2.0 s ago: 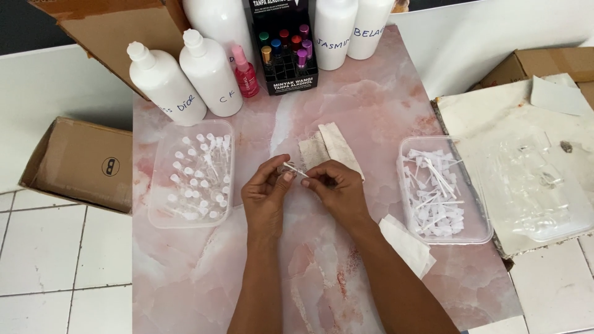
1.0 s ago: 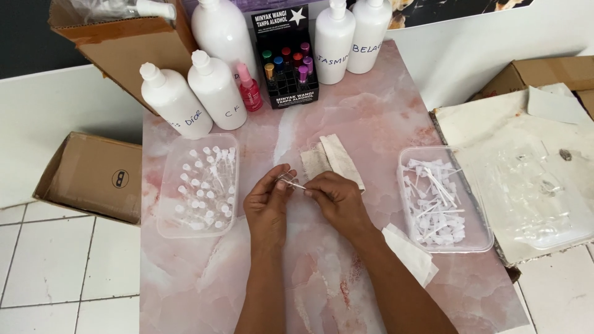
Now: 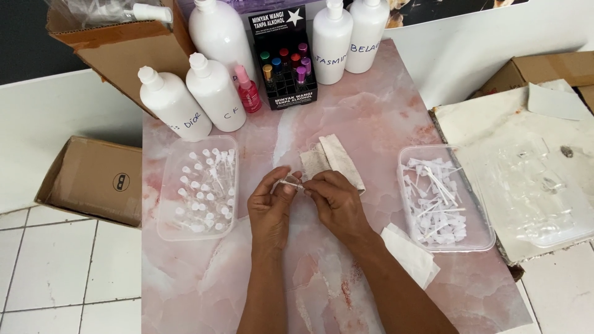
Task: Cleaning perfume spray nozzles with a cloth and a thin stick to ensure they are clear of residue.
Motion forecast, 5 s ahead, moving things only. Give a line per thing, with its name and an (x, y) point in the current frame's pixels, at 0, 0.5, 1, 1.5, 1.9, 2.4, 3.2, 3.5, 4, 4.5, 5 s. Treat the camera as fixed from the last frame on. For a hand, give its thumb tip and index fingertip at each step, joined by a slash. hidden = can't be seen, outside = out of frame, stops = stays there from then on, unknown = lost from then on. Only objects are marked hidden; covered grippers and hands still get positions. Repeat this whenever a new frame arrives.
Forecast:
small clear glass vial: (291, 179) (283, 178) (285, 182) (289, 179) (287, 177) (285, 178) (285, 183) (286, 179) (285, 179) (287, 179) (276, 178)
left hand: (294, 185)/(286, 171) (282, 183)/(278, 168) (284, 183)/(282, 168) (284, 182)/(287, 166) (285, 180)/(281, 164) (285, 181)/(280, 164) (293, 183)/(283, 178) (294, 184)/(281, 172) (290, 182)/(280, 170) (292, 184)/(284, 169) (271, 182)/(268, 166)
right hand: (308, 185)/(300, 186) (303, 192)/(299, 188) (300, 192)/(297, 189) (302, 188)/(296, 189) (301, 188)/(296, 189) (301, 186)/(295, 188) (289, 201)/(294, 197) (294, 194)/(294, 196) (307, 183)/(300, 185) stops

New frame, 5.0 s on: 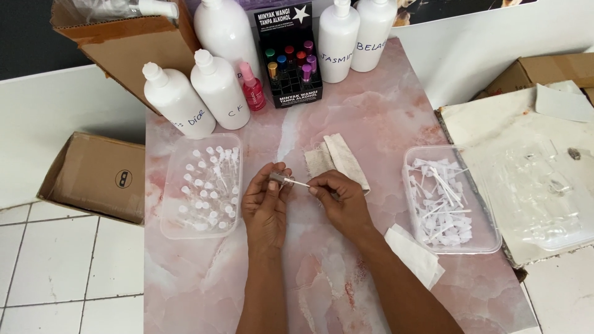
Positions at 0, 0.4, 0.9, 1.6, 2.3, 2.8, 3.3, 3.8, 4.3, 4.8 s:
small clear glass vial: (280, 177) (281, 179) (285, 183) (288, 184) (290, 178) (284, 179) (288, 180) (276, 175) (284, 176) (298, 179)
thin white cotton swab: (299, 183) (295, 187) (295, 185) (297, 188) (298, 184) (297, 186) (298, 183) (328, 178) (303, 186) (304, 182)
left hand: (276, 182)/(273, 166) (278, 182)/(274, 175) (290, 181)/(278, 170) (286, 183)/(284, 172) (293, 184)/(285, 164) (286, 182)/(278, 170) (290, 181)/(283, 173) (276, 178)/(267, 172) (282, 179)/(275, 170) (298, 182)/(294, 173)
right hand: (311, 187)/(306, 188) (306, 191)/(302, 192) (304, 189)/(302, 188) (303, 191)/(301, 190) (306, 187)/(302, 187) (303, 190)/(301, 189) (306, 186)/(307, 182) (332, 168)/(327, 170) (307, 193)/(299, 185) (312, 185)/(304, 184)

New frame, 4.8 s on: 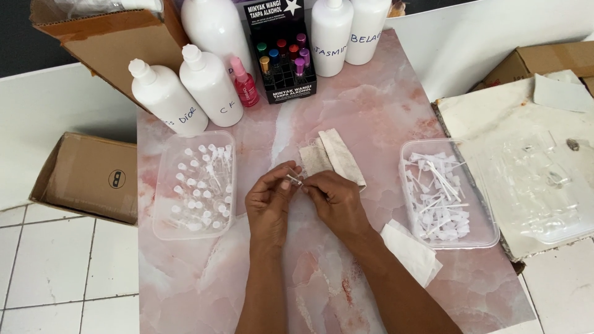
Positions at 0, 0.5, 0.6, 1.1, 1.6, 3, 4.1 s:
right hand: (306, 183)/(298, 183) (301, 189)/(296, 190) (304, 188)/(294, 190) (299, 190)/(297, 186) (298, 187)/(294, 186) (298, 189)/(287, 190) (311, 176)/(304, 178)

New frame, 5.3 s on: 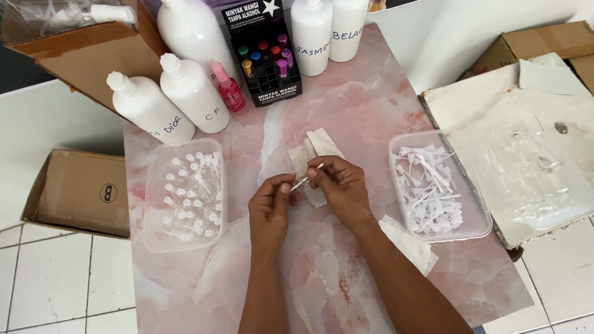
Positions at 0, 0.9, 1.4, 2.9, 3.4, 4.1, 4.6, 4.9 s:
small clear glass vial: (291, 190) (284, 187) (294, 186) (301, 203) hidden hidden hidden hidden
thin white cotton swab: (307, 177) (306, 175) (306, 178) (308, 194) (314, 201) (323, 211) stops
left hand: (285, 185)/(293, 177) (295, 188)/(287, 180) (303, 192)/(296, 177) (309, 208)/(303, 195) (316, 222)/(295, 200) (418, 227)/(430, 221) (411, 206)/(419, 188) (417, 199)/(424, 179)
right hand: (309, 170)/(308, 165) (316, 167)/(310, 162) (307, 170)/(305, 164) (313, 193)/(310, 192) (331, 205)/(327, 201) (429, 185)/(422, 179) (415, 183)/(406, 175) (438, 190)/(422, 186)

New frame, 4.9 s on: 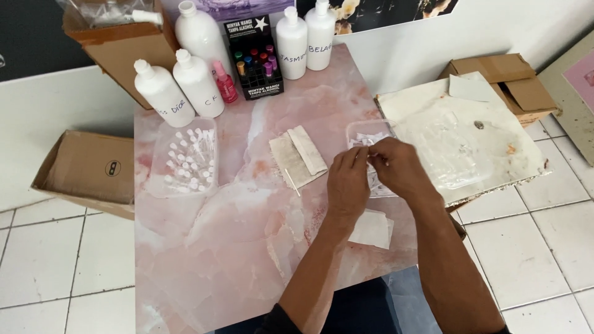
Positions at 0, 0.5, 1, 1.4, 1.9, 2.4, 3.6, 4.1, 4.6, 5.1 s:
small clear glass vial: hidden hidden hidden (272, 176) (270, 179) (270, 177) (263, 170) stops
stained beige cloth: (298, 158) (298, 158) (298, 158) (298, 158) (298, 158) (298, 158) (298, 158) (280, 150) (260, 166) (255, 166)
white plastic nozzle with stem: (369, 152) (305, 152) (284, 162) (274, 167) (272, 173) (271, 170) (264, 167) stops
left hand: (362, 165)/(366, 149) (309, 157)/(304, 147) (273, 178)/(258, 163) (281, 177)/(273, 166) (279, 177)/(277, 169) (277, 178)/(274, 169) (267, 173)/(258, 158) (266, 174)/(255, 163) (255, 174)/(256, 167) (254, 172)/(256, 165)
right hand: (376, 157)/(365, 154) (304, 157)/(304, 148) (284, 158)/(280, 154) (279, 162)/(273, 161) (275, 169)/(271, 169) (275, 169)/(269, 168) (300, 197)/(298, 198) (284, 160)/(278, 156) (269, 180)/(261, 173) (271, 178)/(260, 174)

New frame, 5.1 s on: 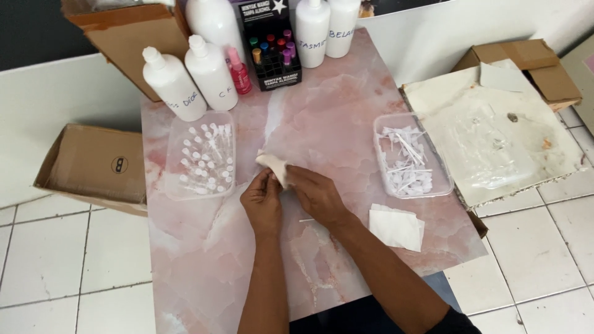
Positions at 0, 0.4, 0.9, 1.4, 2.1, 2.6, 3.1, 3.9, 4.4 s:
small clear glass vial: (280, 174) (282, 173) (287, 176) (221, 176) (212, 182) (219, 184) hidden hidden hidden
stained beige cloth: (274, 166) (292, 160) (301, 159) stops
white plastic nozzle with stem: (286, 173) (287, 173) (288, 170) (223, 170) (213, 175) (223, 177) hidden hidden hidden
left hand: (274, 174)/(276, 166) (274, 174)/(276, 168) (282, 174)/(283, 166) (220, 177)/(218, 167) (213, 183)/(211, 175) (223, 188)/(217, 177) (263, 221)/(254, 215) (312, 245)/(313, 230) (313, 246)/(312, 229)
right hand: (293, 180)/(282, 177) (315, 156)/(308, 149) (294, 183)/(290, 170) (230, 184)/(217, 173) (223, 180)/(212, 182) (237, 180)/(221, 178) (299, 218)/(288, 217) (324, 236)/(311, 230) (324, 236)/(313, 230)

